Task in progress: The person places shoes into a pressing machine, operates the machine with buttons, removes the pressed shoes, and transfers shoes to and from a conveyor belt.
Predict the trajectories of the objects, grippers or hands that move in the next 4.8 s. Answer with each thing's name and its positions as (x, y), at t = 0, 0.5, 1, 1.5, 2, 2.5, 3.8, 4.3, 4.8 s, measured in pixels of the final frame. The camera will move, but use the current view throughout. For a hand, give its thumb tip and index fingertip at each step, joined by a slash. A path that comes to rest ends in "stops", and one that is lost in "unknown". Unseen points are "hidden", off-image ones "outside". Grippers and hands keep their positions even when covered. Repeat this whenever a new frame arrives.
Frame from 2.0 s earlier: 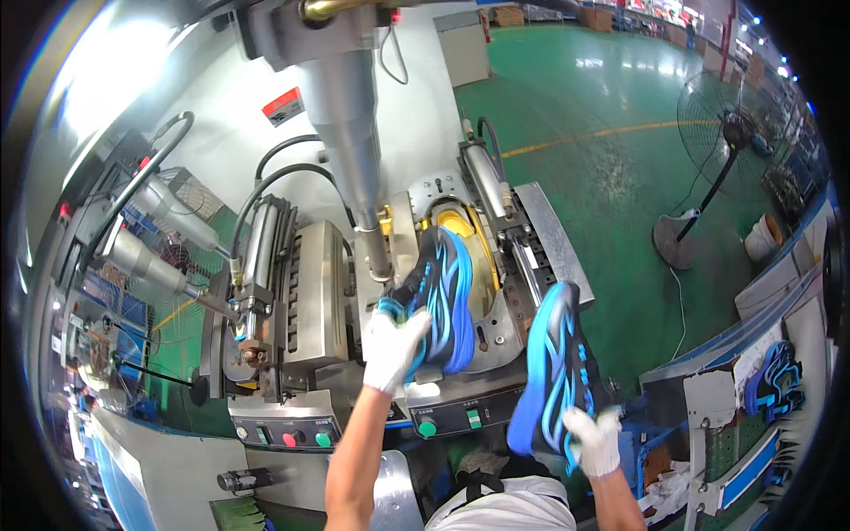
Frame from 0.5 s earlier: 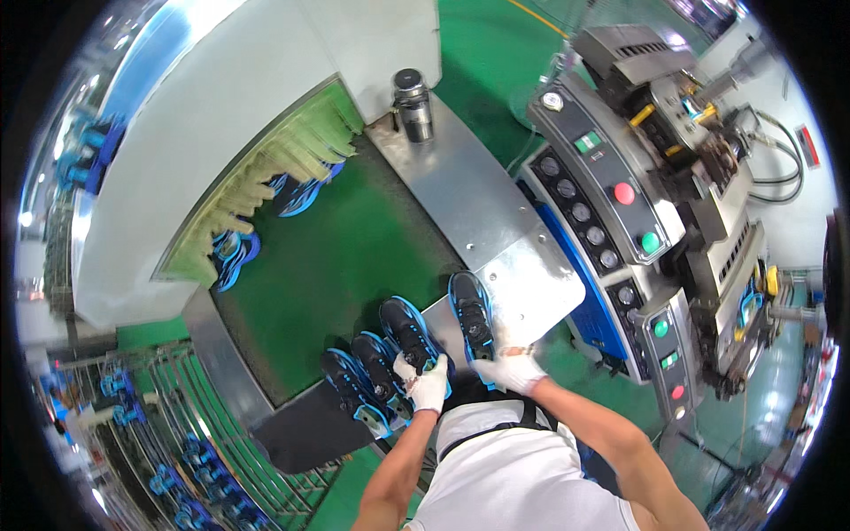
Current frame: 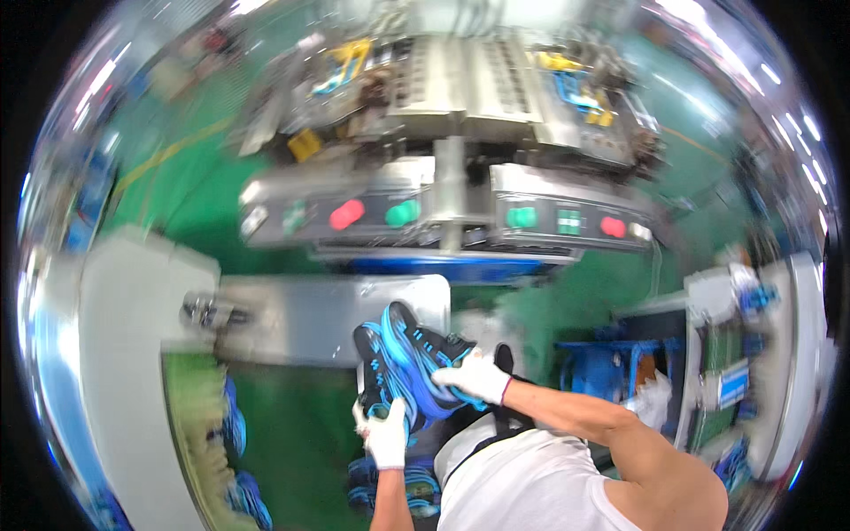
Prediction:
black and blue sneaker: (428, 358) (678, 391) (726, 411) hidden hidden hidden hidden hidden hidden
black and blue sneaker: (381, 376) (652, 356) (739, 336) hidden hidden hidden hidden hidden hidden
black and blue sneaker: (332, 80) (332, 80) (332, 80) (332, 80) (332, 80) (332, 80) (332, 80) (332, 80) (298, 95)
black and blue sneaker: (232, 414) (232, 414) (232, 414) (232, 414) (232, 414) (231, 436) (459, 176) (457, 158) (478, 177)
left hand: (397, 404)/(358, 402) (635, 379)/(635, 338) (733, 351)/(735, 325) (493, 337)/(479, 339) (277, 459)/(261, 457) (236, 432)/(230, 434) (277, 142)/(262, 123) (299, 124)/(280, 108) (303, 102)/(271, 97)
right hand: (436, 377)/(462, 363) (670, 410)/(664, 414) (731, 404)/(727, 419) (634, 310)/(629, 299) (535, 333)/(541, 318) (489, 331)/(489, 315) (510, 209)/(466, 183) (495, 192)/(470, 166) (509, 208)/(504, 192)

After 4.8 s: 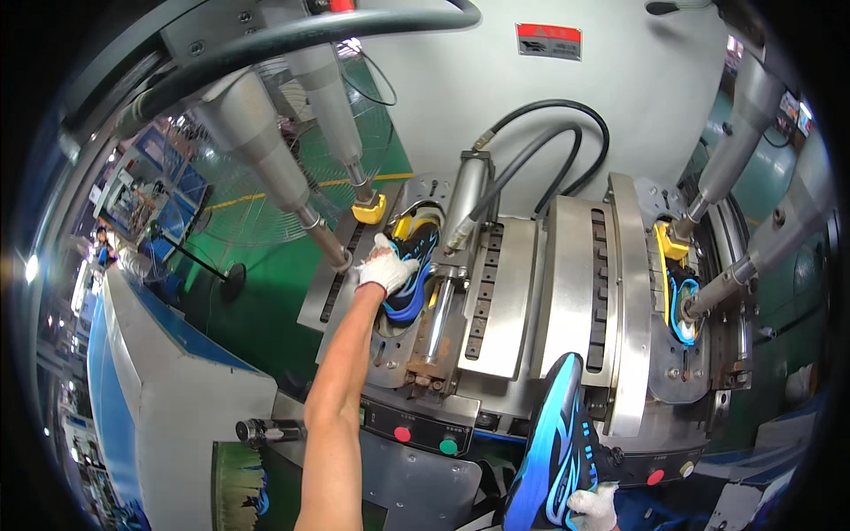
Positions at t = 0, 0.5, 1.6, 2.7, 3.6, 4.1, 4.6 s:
black and blue sneaker: (683, 303) (683, 303) (683, 303) (683, 303) (683, 303) (631, 319) (583, 416)
black and blue sneaker: (410, 269) (324, 444) outside outside stops
black and blue sneaker: (558, 451) (392, 307) (402, 287) stops
black and blue sneaker: outside outside outside outside (577, 523) (668, 515) (680, 408)
left hand: (417, 264)/(383, 242) (340, 465)/(300, 451) outside outside (610, 512)/(633, 499) (641, 326)/(618, 305) (559, 445)/(546, 427)
right hand: (568, 492)/(576, 464) (404, 312)/(409, 304) (458, 415)/(443, 375) outside/(434, 502) (563, 520)/(580, 493) outside/(644, 519) (662, 419)/(657, 414)

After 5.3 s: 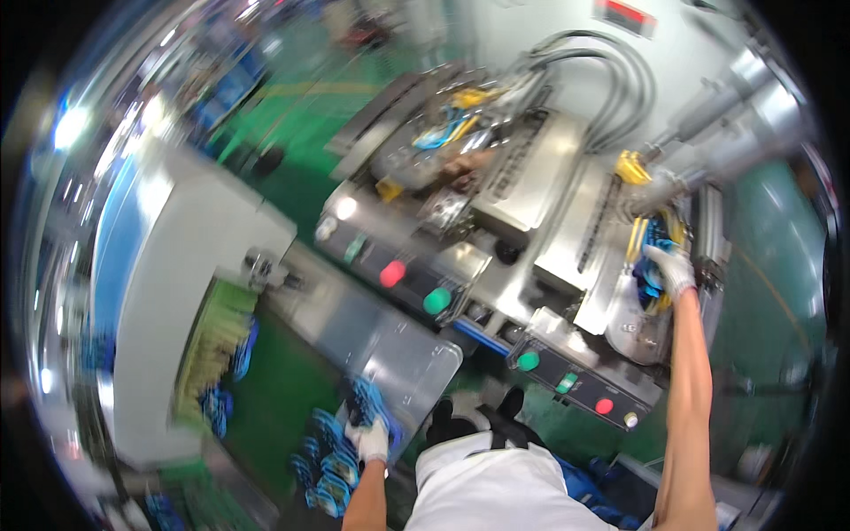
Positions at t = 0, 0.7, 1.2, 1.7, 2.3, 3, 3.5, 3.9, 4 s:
black and blue sneaker: (369, 414) (378, 406) (400, 399) outside outside hidden hidden hidden hidden
black and blue sneaker: (332, 438) (332, 438) (353, 391) outside outside hidden hidden hidden hidden
black and blue sneaker: (655, 259) (795, 338) stops
black and blue sneaker: (243, 349) (243, 349) (243, 349) (243, 349) (243, 349) (243, 349) (355, 413) (363, 433) (425, 464)
left hand: (378, 420)/(350, 424) (364, 453)/(337, 451) (364, 411)/(345, 394) (520, 526)/(547, 502) outside (422, 470)/(412, 465) (344, 417)/(328, 414) (357, 446)/(347, 442) (430, 471)/(424, 468)
right hand: (648, 250)/(652, 251) (404, 438)/(427, 393) (402, 416)/(419, 428) outside outside (651, 488)/(660, 471) (646, 489)/(659, 475) (586, 484)/(592, 463) (511, 502)/(518, 464)

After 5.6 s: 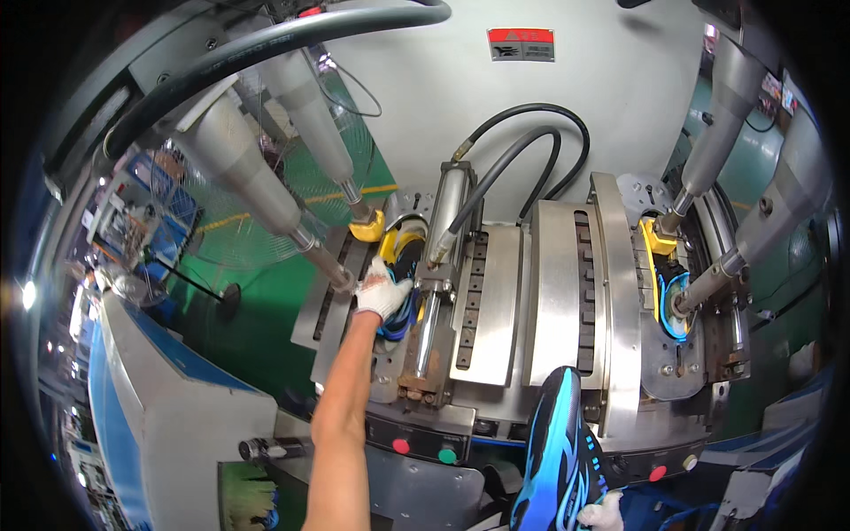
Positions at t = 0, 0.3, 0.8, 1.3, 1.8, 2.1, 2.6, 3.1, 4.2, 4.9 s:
black and blue sneaker: (401, 285) (370, 305) (371, 509) outside outside outside outside stops
black and blue sneaker: (673, 303) (673, 303) (673, 303) hidden hidden hidden hidden hidden (623, 321) (537, 498)
black and blue sneaker: (562, 458) (532, 447) (447, 263) (431, 260) (390, 297) stops
black and blue sneaker: outside outside outside outside outside outside outside outside (639, 519) (652, 343)
left hand: (413, 281)/(382, 259) (365, 304)/(330, 284) (368, 522)/(344, 519) outside outside outside outside outside (632, 329)/(604, 309) (488, 518)/(471, 486)
right hand: (581, 501)/(582, 465) (553, 489)/(557, 450) (439, 259)/(441, 257) (406, 253)/(412, 253) (461, 442)/(438, 402) (497, 456)/(480, 420) (569, 495)/(582, 463) outside outside/(640, 525) (653, 329)/(653, 317)

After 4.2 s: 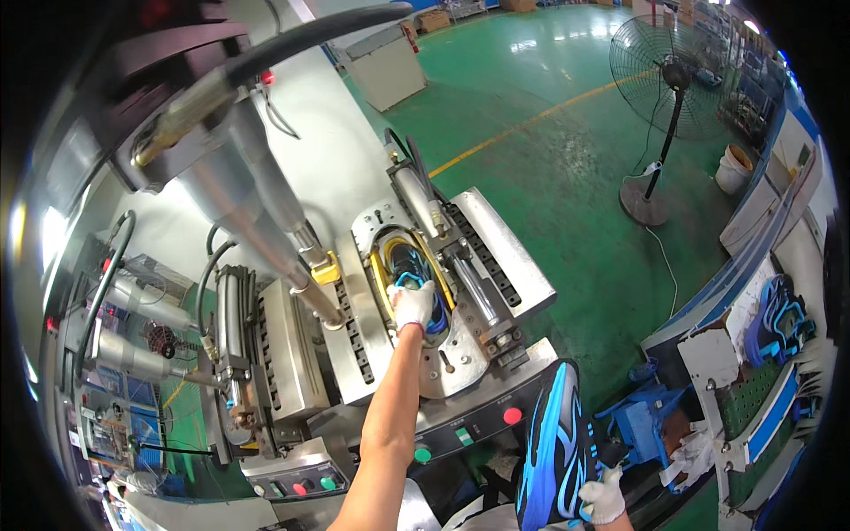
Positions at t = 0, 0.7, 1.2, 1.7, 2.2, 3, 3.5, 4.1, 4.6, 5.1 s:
black and blue sneaker: outside outside outside outside outside (658, 518) (793, 364) hidden hidden hidden
black and blue sneaker: (414, 285) (363, 479) outside outside outside hidden hidden hidden hidden hidden
black and blue sneaker: (563, 449) (426, 288) (438, 269) (387, 280) stops
left hand: (430, 285)/(398, 287) (389, 510)/(370, 488) outside outside outside outside/(609, 499) (774, 381)/(777, 340) outside outside outside
right hand: (578, 489)/(590, 447) (414, 279)/(418, 267) (416, 274)/(422, 269) (453, 431)/(413, 404) outside outside/(672, 530) unknown

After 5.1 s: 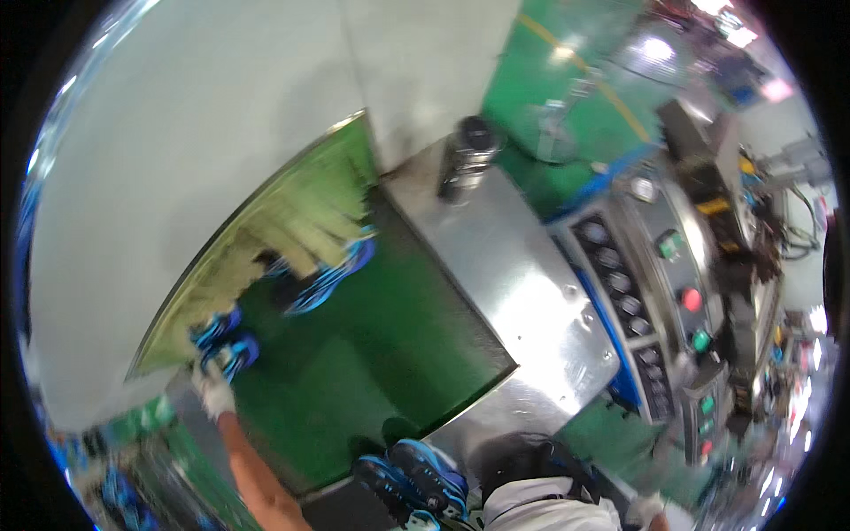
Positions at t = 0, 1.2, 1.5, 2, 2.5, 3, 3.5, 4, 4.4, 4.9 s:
black and blue sneaker: (748, 212) (748, 212) (748, 212) (748, 212) (696, 180) (672, 247) (450, 429) (436, 425) (427, 436) (427, 436)
black and blue sneaker: (231, 358) (719, 472) (706, 468) (715, 424) (706, 401) (737, 201) (666, 176) (707, 177) stops
black and blue sneaker: hidden hidden hidden hidden hidden hidden hidden (198, 335) (198, 335) (203, 314)
left hand: (210, 363)/(199, 360) (753, 396)/(765, 374) (750, 400)/(760, 379) (729, 202)/(726, 175) (700, 181)/(692, 151) (654, 277)/(646, 237) (466, 438)/(436, 437) (455, 441)/(422, 444) (450, 446)/(406, 442) (190, 318)/(171, 321)
right hand: (633, 494)/(635, 490) (677, 482)/(680, 462) (671, 492)/(670, 477) (687, 466)/(686, 454) (683, 443)/(682, 431) (736, 202)/(736, 204) (670, 173)/(674, 173) (655, 283)/(684, 237) (617, 328)/(642, 286) (616, 420)/(640, 397)

